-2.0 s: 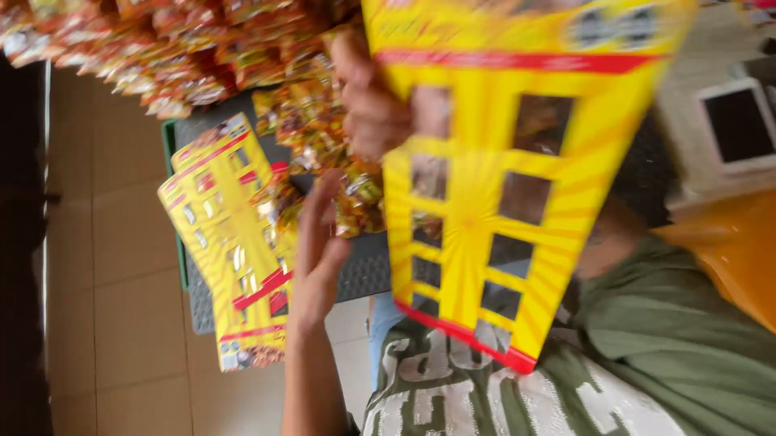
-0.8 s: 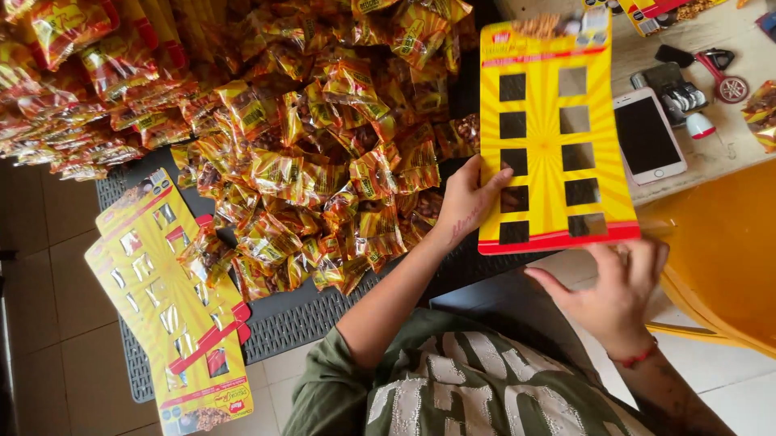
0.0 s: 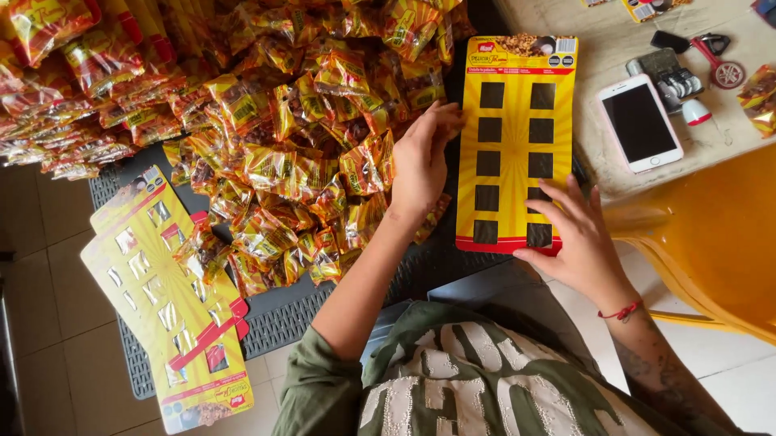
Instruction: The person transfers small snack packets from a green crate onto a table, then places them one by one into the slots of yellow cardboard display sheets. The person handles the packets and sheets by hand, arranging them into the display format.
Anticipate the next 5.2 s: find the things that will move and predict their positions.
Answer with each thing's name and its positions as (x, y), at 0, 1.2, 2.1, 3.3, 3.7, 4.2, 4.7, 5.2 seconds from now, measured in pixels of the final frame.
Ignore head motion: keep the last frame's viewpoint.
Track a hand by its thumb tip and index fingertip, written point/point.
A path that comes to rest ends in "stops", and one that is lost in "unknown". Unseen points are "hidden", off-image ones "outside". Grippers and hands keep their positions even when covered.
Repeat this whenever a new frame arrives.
yellow cardboard display sheet: (517, 145) (493, 150) stops
small yellow snack packet: hidden (498, 278) (469, 242) (461, 259) stops
small yellow snack packet: hidden hidden (420, 220) (496, 237) (483, 205) (471, 235) stops
small yellow snack packet: hidden hidden hidden hidden (416, 145) (413, 194) (522, 185) (480, 173)
left hand: (443, 131)/(456, 126) (485, 254)/(473, 228) (416, 235)/(422, 212) (478, 205)/(472, 211) (434, 171)/(437, 158) (388, 189)/(373, 181) (439, 223)/(437, 211) (416, 222)/(410, 199)
right hand: (515, 251)/(528, 202) (504, 261)/(509, 257) (453, 257)/(459, 230) (499, 207)/(503, 201) (471, 204)/(473, 194) (437, 213)/(435, 202) (541, 141)/(534, 137) (489, 148)/(485, 145)

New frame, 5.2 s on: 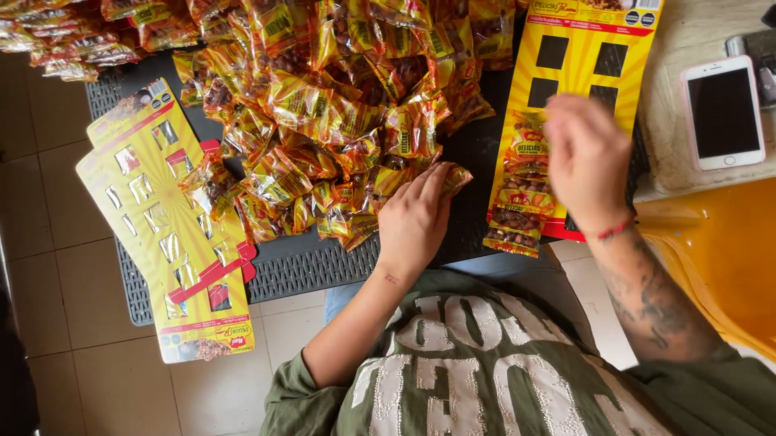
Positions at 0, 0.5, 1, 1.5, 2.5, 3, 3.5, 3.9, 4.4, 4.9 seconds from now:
small yellow snack packet: (446, 179) (464, 177) (508, 211) (548, 103) (532, 125) stops
small yellow snack packet: hidden hidden hidden hidden (359, 94) (427, 122) (531, 161) (554, 54) (537, 82) (537, 74)
small yellow snack packet: hidden hidden hidden hidden hidden hidden hidden hidden (487, 34) (474, 158)
left hand: (448, 189)/(446, 163) (469, 190)/(462, 168) (518, 208)/(500, 196) (511, 70)/(524, 59) (355, 91)/(316, 63) (419, 149)/(395, 125) (533, 159)/(530, 149) (497, 49)/(527, 38) (459, 46)/(478, 22) (472, 151)/(474, 167)
right hand: (549, 117)/(544, 113) (487, 182)/(490, 179) (520, 199)/(523, 198) (571, 80)/(581, 74) (419, 143)/(431, 96) (416, 150)/(439, 109) (539, 152)/(553, 131) (570, 66)/(586, 59) (499, 107)/(514, 71) (476, 184)/(510, 140)

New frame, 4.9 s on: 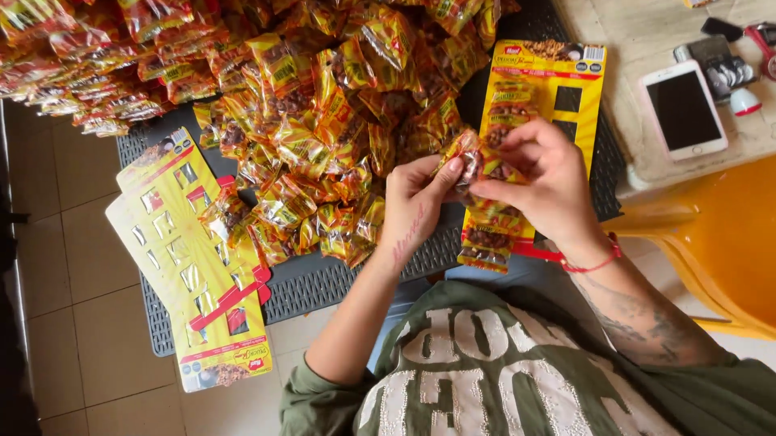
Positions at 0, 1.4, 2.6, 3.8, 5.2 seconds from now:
small yellow snack packet: (467, 163) (523, 238) (521, 251) stops
small yellow snack packet: hidden (445, 110) (534, 204) hidden (532, 214)
left hand: (465, 159)/(468, 174) (434, 149)/(455, 107) (462, 223)/(447, 198) (467, 226)/(443, 181) (507, 179)/(492, 157)
right hand: (472, 188)/(497, 147) (534, 229)/(540, 223) (545, 182)/(546, 176) (484, 180)/(490, 156) (526, 140)/(509, 143)

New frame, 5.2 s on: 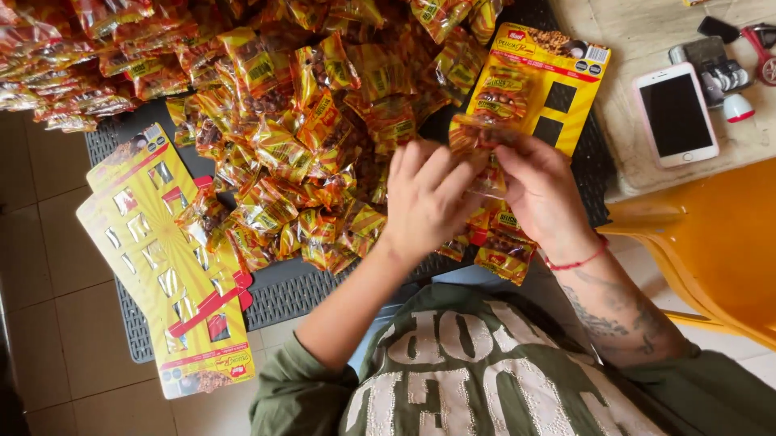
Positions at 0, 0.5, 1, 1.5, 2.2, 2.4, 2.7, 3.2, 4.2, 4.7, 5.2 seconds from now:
yellow cardboard display sheet: (526, 136) (526, 136) (526, 136) (526, 136) (526, 136) (526, 136) (526, 136) (519, 149) outside hidden hidden
yellow cardboard display sheet: (156, 257) (156, 257) (156, 257) (156, 257) (156, 257) (156, 257) (156, 257) (156, 257) (156, 257) (156, 257) (176, 251)
small yellow snack packet: (453, 247) (453, 247) (453, 247) (453, 247) (453, 247) (453, 247) (453, 247) (453, 247) (470, 181) hidden hidden
small yellow snack packet: (464, 203) (464, 203) (464, 203) (464, 203) (464, 203) (464, 203) (464, 203) (464, 203) (509, 120) hidden hidden
small yellow snack packet: (476, 167) (476, 167) (476, 167) (476, 167) (476, 167) (476, 167) (476, 167) (476, 167) (534, 51) hidden hidden
small yellow snack packet: (489, 129) (489, 129) (489, 129) (489, 129) (489, 129) (489, 129) (489, 129) (489, 129) outside hidden hidden
small yellow snack packet: (503, 92) (503, 92) (503, 92) (503, 92) (503, 92) (503, 92) (503, 92) (503, 92) outside hidden hidden
small yellow snack packet: (504, 257) (504, 257) (504, 257) (504, 257) (504, 257) (504, 257) (504, 257) (504, 257) (569, 184) hidden hidden
small yellow snack packet: (509, 224) (509, 224) (509, 224) (509, 224) (509, 224) (509, 224) (509, 224) (509, 224) (607, 117) hidden hidden
small yellow snack packet: hidden hidden (530, 189) (530, 189) (530, 189) (530, 189) (530, 189) (530, 189) (639, 54) hidden hidden
small yellow snack packet: (483, 151) (496, 184) (544, 142) (545, 150) (546, 151) (546, 152) (547, 152) (547, 152) outside hidden hidden
small yellow snack packet: hidden hidden hidden (435, 14) (495, 147) (552, 148) (561, 110) (562, 111) outside hidden hidden
left hand: (491, 188)/(476, 165) (485, 200)/(464, 191) (474, 213)/(473, 217) (435, 59)/(444, 5) (507, 189)/(483, 155) (506, 213)/(483, 206) (496, 248)/(481, 240) (500, 288)/(513, 222) (408, 287)/(411, 275) (235, 294)/(207, 283) (131, 192)/(88, 200)
right hand: (512, 147)/(495, 149) (502, 192)/(515, 179) (556, 109)/(556, 109) (531, 149)/(532, 128) (502, 143)/(508, 138) (571, 122)/(581, 111) (568, 77)/(570, 70) (606, 79)/(622, 66) (652, 57)/outside unknown

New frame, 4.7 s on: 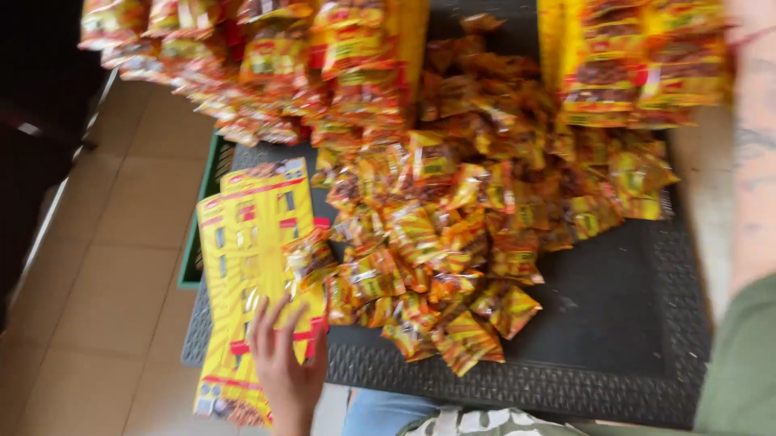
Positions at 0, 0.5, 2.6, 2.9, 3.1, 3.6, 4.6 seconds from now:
yellow cardboard display sheet: (257, 272) (261, 255) (638, 354) (629, 313) stops
small yellow snack packet: hidden hidden (439, 351) (531, 387) (567, 417) (550, 428) (579, 393)
left hand: (320, 326)/(306, 307) (255, 194)/(214, 184) (453, 368)/(418, 305) (538, 417)/(519, 360) (546, 419)/(551, 397) (546, 412)/(551, 394) (506, 290)/(513, 280)

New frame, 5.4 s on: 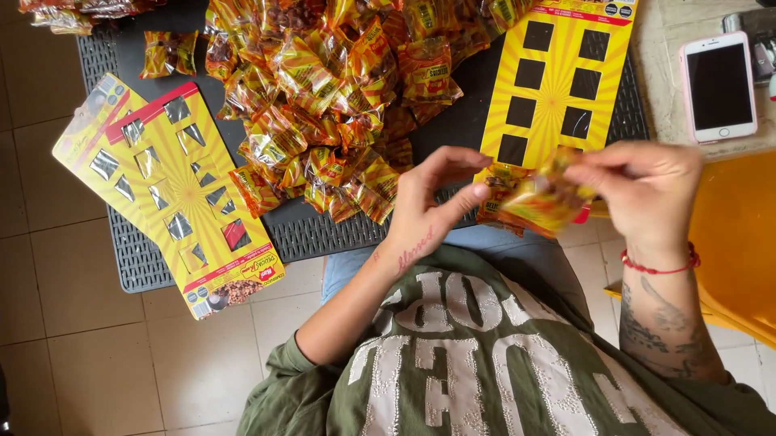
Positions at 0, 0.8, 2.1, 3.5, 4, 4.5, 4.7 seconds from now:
small yellow snack packet: (548, 194) (499, 165) (508, 173) stops
small yellow snack packet: hidden (431, 78) (525, 121) (519, 130) stops
small yellow snack packet: hidden hidden (450, 3) (538, 78) (564, 54) outside outside
left hand: (490, 189)/(487, 166) (433, 84)/(440, 64) (452, 62)/(476, 21) (501, 45)/(533, 2) (544, 28)/(540, 23) (487, 33)/(516, 1) (477, 10)/outside
right hand: (563, 165)/(576, 157) (472, 180)/(482, 145) (517, 121)/(509, 125) (561, 62)/(570, 48) (531, 78)/(553, 42) outside (584, 36)/(601, 12)

